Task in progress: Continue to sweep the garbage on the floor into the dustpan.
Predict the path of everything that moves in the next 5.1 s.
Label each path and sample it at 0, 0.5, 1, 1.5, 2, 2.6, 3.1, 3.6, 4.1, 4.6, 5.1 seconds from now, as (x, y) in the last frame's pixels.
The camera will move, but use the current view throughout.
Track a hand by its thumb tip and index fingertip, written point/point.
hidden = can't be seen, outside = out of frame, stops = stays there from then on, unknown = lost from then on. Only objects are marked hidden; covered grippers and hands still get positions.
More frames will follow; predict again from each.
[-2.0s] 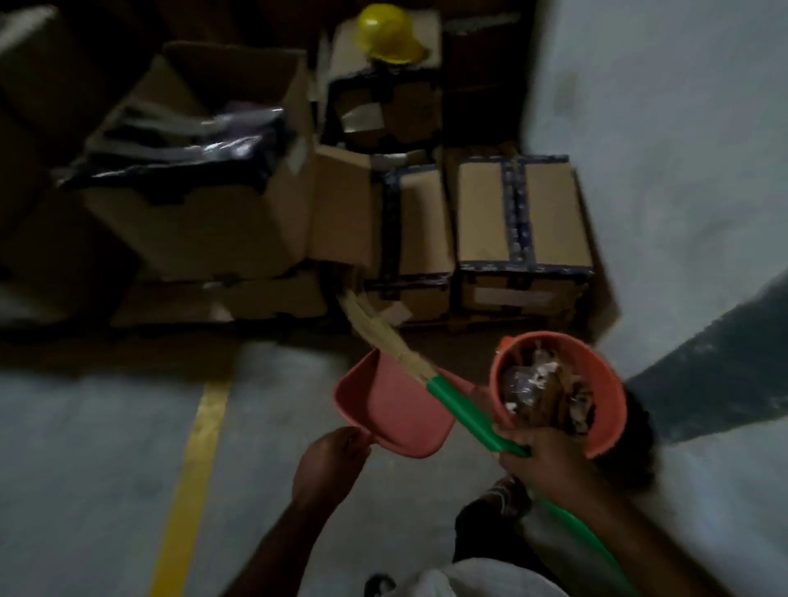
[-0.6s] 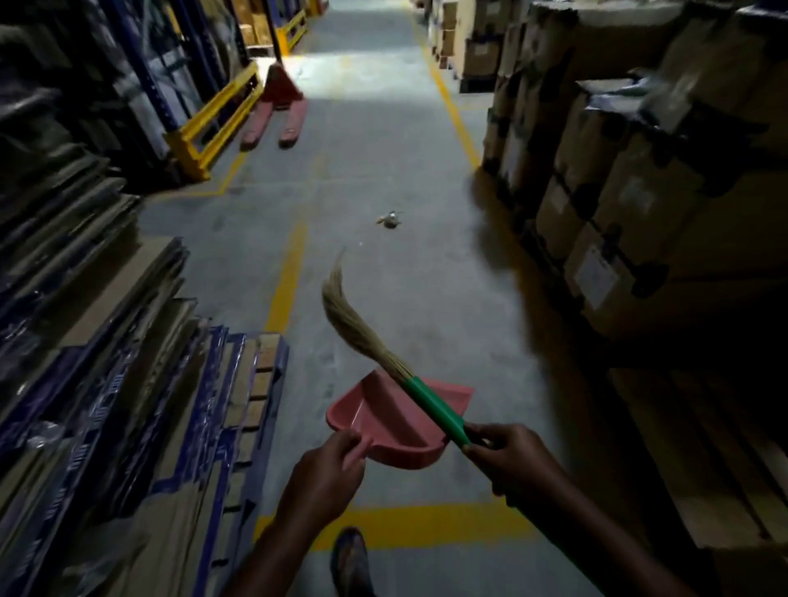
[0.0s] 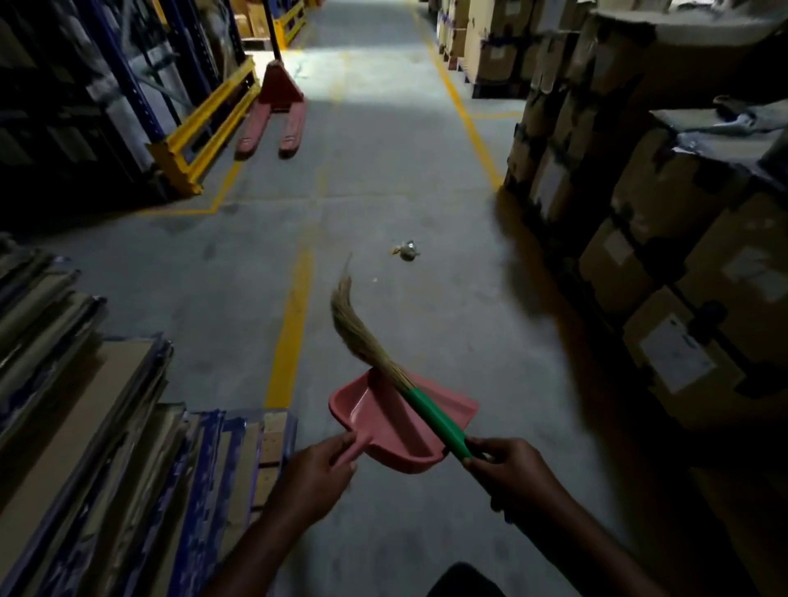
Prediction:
pink plastic dustpan: (396, 423) (373, 281) (363, 222) (360, 197) (365, 234) (372, 231) (372, 240) (368, 245) (364, 247) (356, 239) (331, 247)
straw broom with green handle: (414, 395) (386, 266) (375, 209) (377, 178) (383, 217) (413, 223) (401, 257) (426, 254) (390, 259) (403, 239) (363, 236)
crumpled clear plastic wrap: (409, 250) (409, 250) (409, 250) (409, 250) (409, 250) (409, 250) (382, 260) (360, 272) (360, 277) (349, 276) (322, 280)
brown cardboard scrap: (395, 251) (395, 251) (395, 251) (395, 251) (395, 251) (395, 251) (375, 250) (368, 270) (365, 271) (350, 263) (319, 270)
left hand: (352, 468)/(357, 431) (354, 293)/(351, 283) (348, 230)/(349, 226) (345, 203)/(347, 203) (353, 240)/(355, 238) (354, 236)/(358, 233) (346, 238)/(357, 238) (338, 243)/(350, 242) (340, 246)/(351, 244) (330, 246)/(334, 240) (309, 253)/(312, 247)
right hand: (468, 461)/(464, 439) (419, 290)/(416, 286) (397, 221)/(398, 222) (385, 188)/(391, 191) (388, 226)/(392, 228) (412, 237)/(419, 234) (407, 265)/(411, 269) (418, 267)/(426, 265) (395, 268)/(398, 268) (404, 254)/(409, 251) (366, 248)/(370, 248)

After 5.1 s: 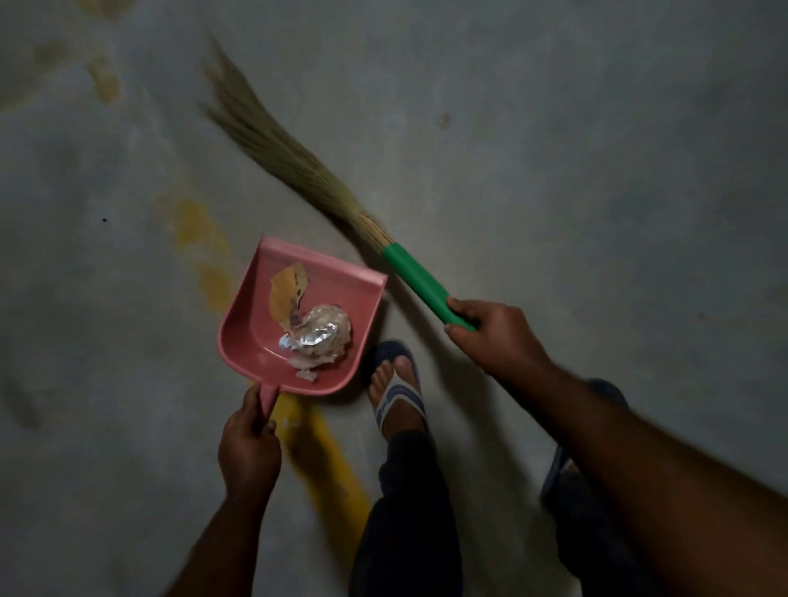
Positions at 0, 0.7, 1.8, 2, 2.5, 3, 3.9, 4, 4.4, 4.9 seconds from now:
pink plastic dustpan: (303, 320) (393, 288) (469, 270) (483, 271) (517, 243) outside hidden hidden hidden hidden
straw broom with green handle: (394, 254) (630, 335) (750, 416) (656, 366) (638, 341) outside hidden hidden hidden hidden
crumpled clear plastic wrap: (319, 336) (392, 309) (441, 290) (451, 291) (484, 262) (629, 213) hidden hidden hidden hidden
brown cardboard scrap: (287, 293) (374, 255) (416, 244) (426, 242) (458, 212) (577, 113) hidden hidden hidden hidden
left hand: (270, 427)/(259, 385) (325, 380)/(341, 333) (383, 331)/(409, 293) (396, 326)/(427, 292) (428, 308)/(453, 269) (577, 298)/(655, 172) unknown
right hand: (450, 330)/(452, 302) (658, 484)/(682, 450) (716, 525)/(747, 514) (641, 478)/(665, 460) (642, 474)/(673, 445) outside unknown

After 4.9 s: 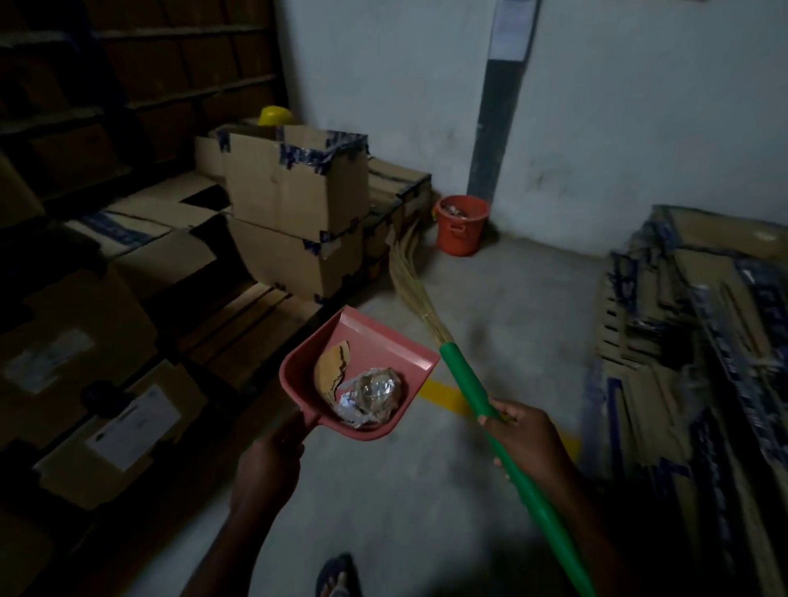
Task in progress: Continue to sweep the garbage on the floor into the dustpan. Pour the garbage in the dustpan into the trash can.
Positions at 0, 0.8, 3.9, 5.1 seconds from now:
pink plastic dustpan: (356, 374) (430, 251) (479, 163) (488, 236)
straw broom with green handle: (449, 352) (491, 253) (492, 152) (471, 219)
crumpled clear plastic wrap: (371, 396) (434, 261) (481, 157) (480, 168)
brown cardboard scrap: (330, 370) (416, 242) (472, 162) (467, 172)
left hand: (299, 451)/(300, 415) (389, 269)/(393, 261) (477, 161)/(473, 166) (505, 238)/(496, 241)
right hand: (481, 421)/(486, 399) (496, 289)/(503, 284) (512, 154)/(507, 158) (487, 208)/(477, 215)

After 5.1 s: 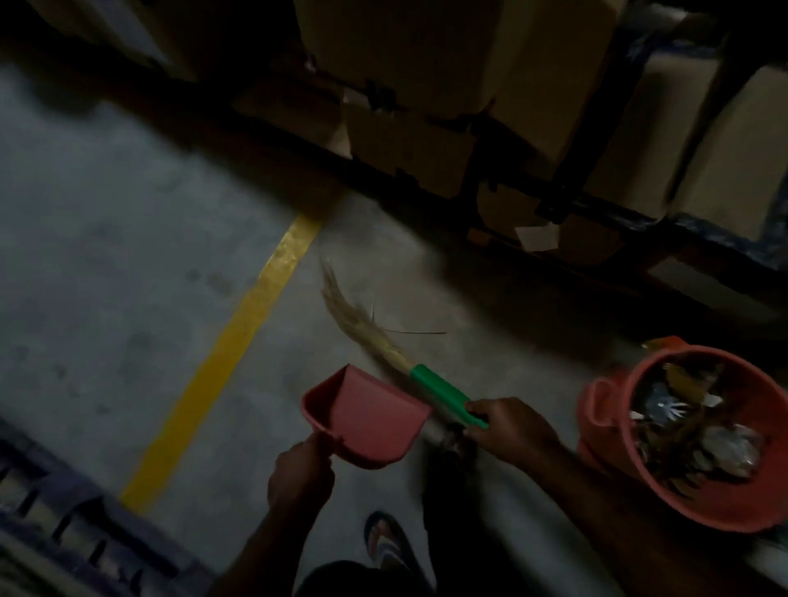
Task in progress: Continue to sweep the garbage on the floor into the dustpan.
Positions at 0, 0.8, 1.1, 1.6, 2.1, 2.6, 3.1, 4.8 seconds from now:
pink plastic dustpan: (364, 417) (309, 419) (329, 400) (325, 395) (336, 388) (346, 375) (349, 368) (308, 387)
straw broom with green handle: (421, 374) (385, 387) (386, 366) (338, 326) (372, 318) (442, 340) (451, 401) (371, 399)
thin bent white wire: (392, 330) (392, 330) (392, 330) (392, 330) (392, 330) (392, 330) (358, 380) (327, 396)
left hand: (323, 462)/(334, 437) (273, 463)/(280, 445) (291, 440)/(301, 420) (295, 439)/(300, 418) (306, 422)/(305, 413) (314, 413)/(314, 399) (312, 406)/(316, 390) (277, 432)/(276, 417)
right hand: (465, 435)/(464, 405) (411, 436)/(416, 424) (416, 434)/(415, 411) (342, 356)/(344, 350) (381, 370)/(393, 360) (472, 382)/(475, 368) (432, 465)/(432, 446) (406, 433)/(403, 423)

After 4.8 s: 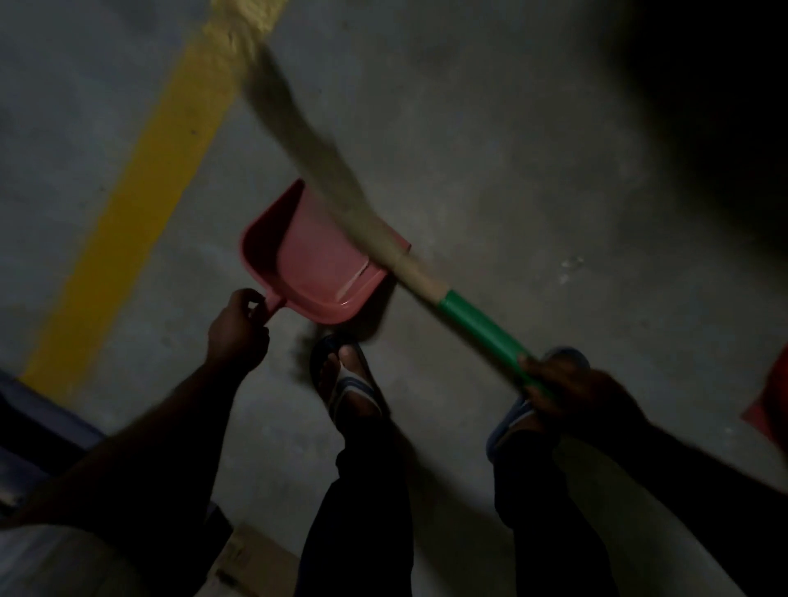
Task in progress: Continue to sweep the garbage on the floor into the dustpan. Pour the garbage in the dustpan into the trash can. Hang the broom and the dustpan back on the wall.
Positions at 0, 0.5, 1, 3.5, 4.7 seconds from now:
pink plastic dustpan: (320, 255) (371, 244) (483, 298) hidden hidden
straw broom with green handle: (452, 303) (528, 348) (597, 388) hidden hidden
thin bent white wire: (357, 278) (378, 220) (519, 276) outside hidden
left hand: (261, 332)/(258, 304) (283, 331)/(294, 300) (389, 348)/(414, 316) unknown

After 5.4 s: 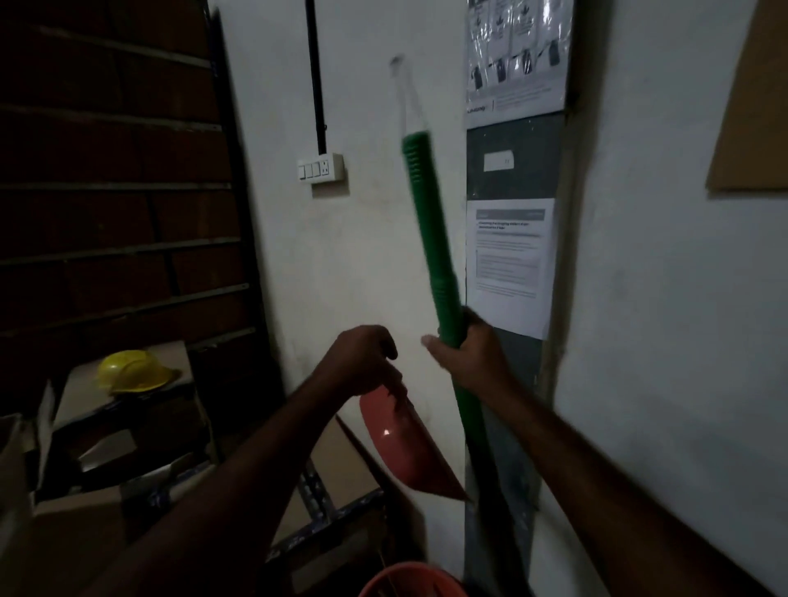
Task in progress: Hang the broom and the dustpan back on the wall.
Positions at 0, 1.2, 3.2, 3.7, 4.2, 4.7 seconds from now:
pink plastic dustpan: (404, 443) (734, 566) outside outside outside outside
straw broom with green handle: (469, 406) outside outside outside outside outside
left hand: (405, 383)/(393, 357) (560, 317)/(579, 297) unknown
right hand: (425, 341)/(442, 333) (703, 427)/(746, 408) outside outside outside outside

